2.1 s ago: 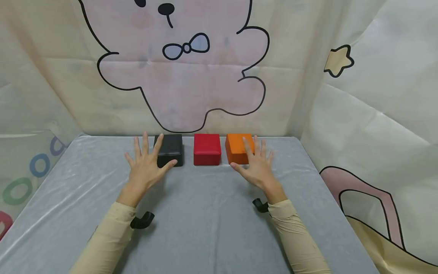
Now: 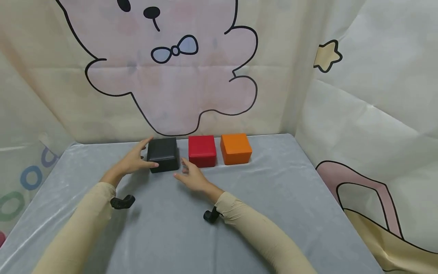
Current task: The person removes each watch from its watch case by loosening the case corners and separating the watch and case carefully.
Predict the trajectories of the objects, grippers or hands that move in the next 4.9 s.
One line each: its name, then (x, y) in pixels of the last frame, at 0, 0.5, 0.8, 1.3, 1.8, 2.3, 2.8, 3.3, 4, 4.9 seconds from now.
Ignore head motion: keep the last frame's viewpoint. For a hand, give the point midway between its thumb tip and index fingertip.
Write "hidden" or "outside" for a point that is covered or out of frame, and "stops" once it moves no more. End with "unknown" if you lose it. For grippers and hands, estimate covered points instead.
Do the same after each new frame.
left hand: (157, 150) (158, 151) (158, 151) (156, 151) (156, 150) (156, 149) (156, 148) (156, 146) (155, 141) (148, 128)

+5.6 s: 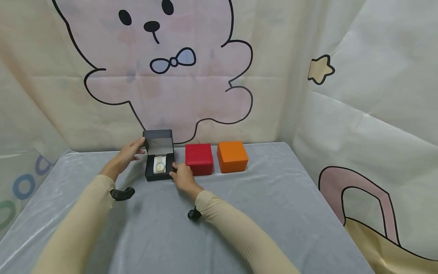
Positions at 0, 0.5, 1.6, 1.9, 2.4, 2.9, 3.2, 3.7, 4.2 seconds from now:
left hand: (145, 136) (140, 140) (152, 158) (156, 162) stops

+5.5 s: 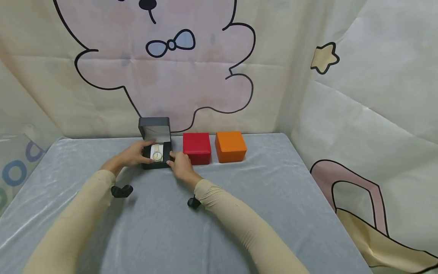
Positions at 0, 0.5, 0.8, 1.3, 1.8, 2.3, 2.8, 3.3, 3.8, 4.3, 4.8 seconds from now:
gold wristwatch: (157, 155) (157, 156) (157, 155) (157, 153) (157, 148) (155, 150) (156, 152) (158, 155) (158, 160) (161, 164) (165, 167)
white watch cushion: (155, 153) (156, 153) (156, 151) (156, 150) (155, 147) (153, 149) (154, 152) (157, 154) (157, 159) (159, 164) (163, 167)
left hand: (157, 151) (158, 152) (157, 150) (156, 149) (156, 146) (153, 148) (153, 150) (157, 153) (157, 158) (160, 163) (163, 166)
right hand: (170, 157) (170, 157) (170, 157) (170, 157) (171, 158) (170, 157) (171, 157) (174, 158) (178, 161) stops

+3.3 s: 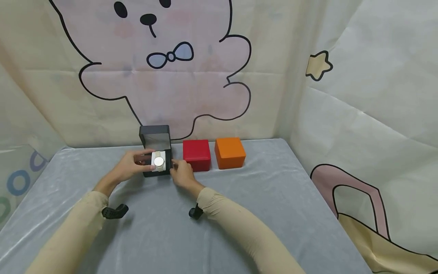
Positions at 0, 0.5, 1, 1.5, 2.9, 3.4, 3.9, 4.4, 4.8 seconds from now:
gold wristwatch: (159, 161) (159, 167) (161, 170) (165, 173) (173, 176) (175, 175) (177, 177) stops
white watch cushion: (157, 161) (157, 166) (160, 170) (164, 173) (172, 174) (173, 174) (175, 176) stops
left hand: (157, 159) (157, 165) (160, 169) (164, 172) (172, 173) (173, 173) (175, 175) stops
right hand: (174, 164) (178, 167) (181, 167) (181, 165) (182, 167) (178, 173) (176, 178) stops

